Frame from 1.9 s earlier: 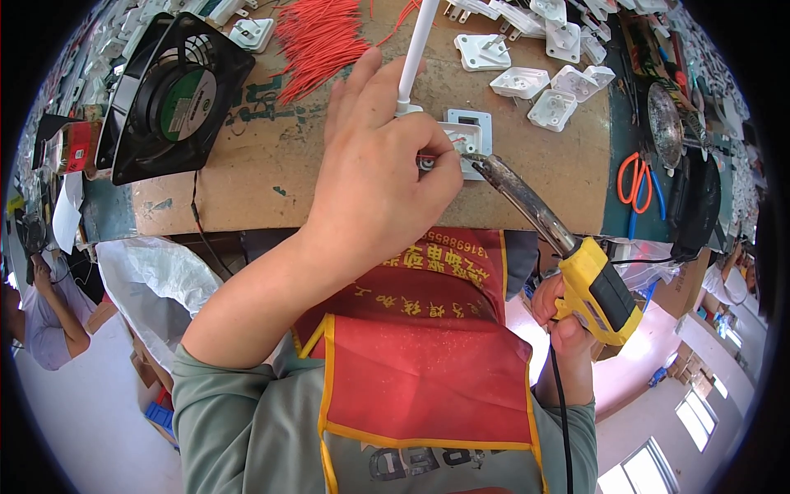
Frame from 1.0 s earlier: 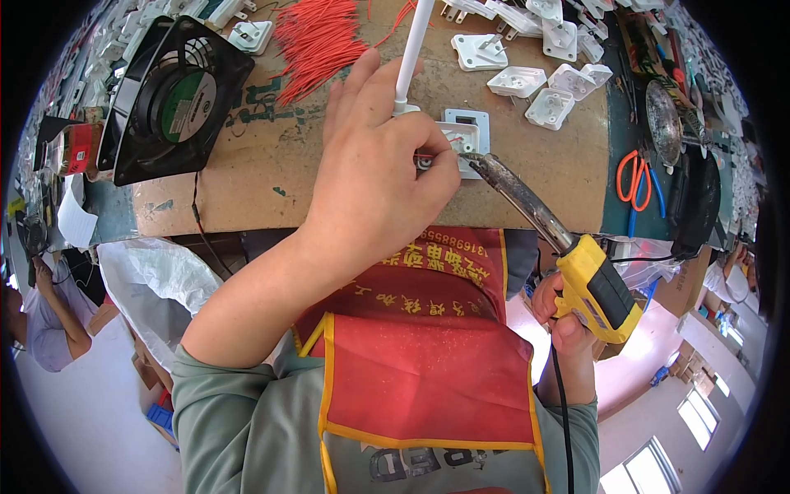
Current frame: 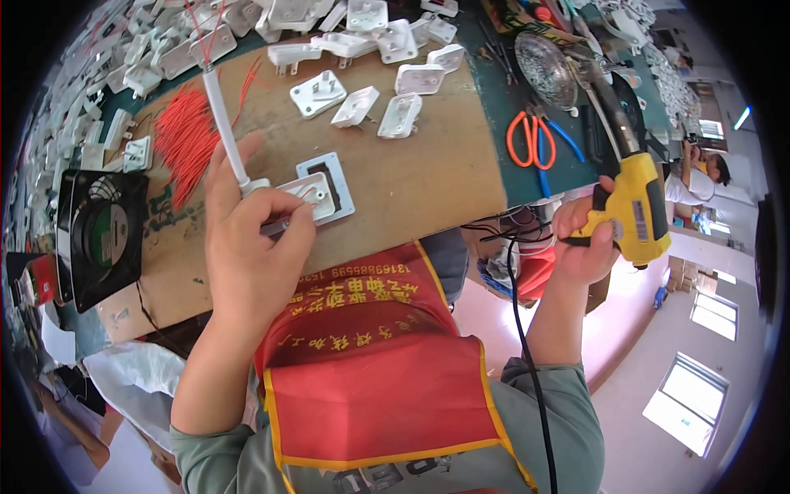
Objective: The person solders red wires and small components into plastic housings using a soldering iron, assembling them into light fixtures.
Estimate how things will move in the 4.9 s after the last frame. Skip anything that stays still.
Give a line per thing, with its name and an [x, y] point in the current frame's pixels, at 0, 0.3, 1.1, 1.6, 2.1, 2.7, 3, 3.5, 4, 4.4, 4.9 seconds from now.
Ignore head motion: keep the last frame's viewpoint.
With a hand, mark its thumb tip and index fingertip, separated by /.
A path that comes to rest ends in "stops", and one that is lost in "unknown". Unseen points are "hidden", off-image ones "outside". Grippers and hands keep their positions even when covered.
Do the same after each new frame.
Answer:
yellow soldering gun: [636, 191] [610, 154] [540, 136] [532, 186] [496, 250] [554, 168] [557, 136] [553, 141] [546, 134] stops
white lamp assembly with tube and plug: [274, 200] [277, 196] [279, 198] [281, 196] [281, 195] [271, 208] [73, 360] hidden hidden hidden hidden
white plug housing: [294, 53] [294, 53] [294, 53] [294, 53] [294, 53] [294, 53] [294, 53] [294, 53] [296, 50] [285, 168] [280, 207]
left hand: [297, 213]/[291, 212] [297, 213]/[290, 212] [299, 212]/[294, 207] [301, 211]/[293, 207] [302, 210]/[294, 207] [299, 237]/[271, 183] [103, 356]/[66, 358] [156, 382]/[128, 381] [288, 65]/[278, 42] [303, 180]/[274, 167] [272, 242]/[265, 212]
right hand: [604, 231]/[594, 178] [590, 177]/[587, 155] [544, 191]/[491, 143] [542, 245]/[487, 190] [499, 304]/[477, 268] [556, 229]/[515, 177] [561, 188]/[518, 143] [556, 189]/[510, 145] [549, 179]/[502, 142] [558, 178]/[508, 141] [557, 181]/[507, 145]

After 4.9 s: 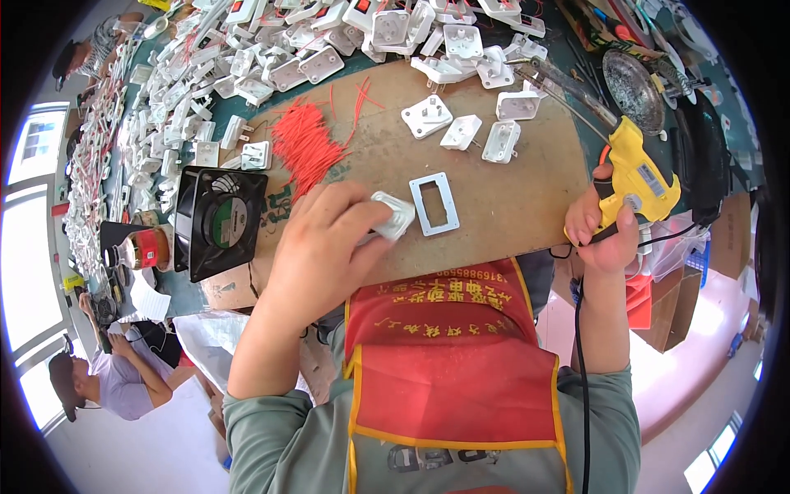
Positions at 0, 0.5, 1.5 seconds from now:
white plug housing: [391, 215] [419, 207] [416, 215]
left hand: [381, 244]/[377, 218] [419, 236]/[418, 222] [320, 106]/[312, 88]

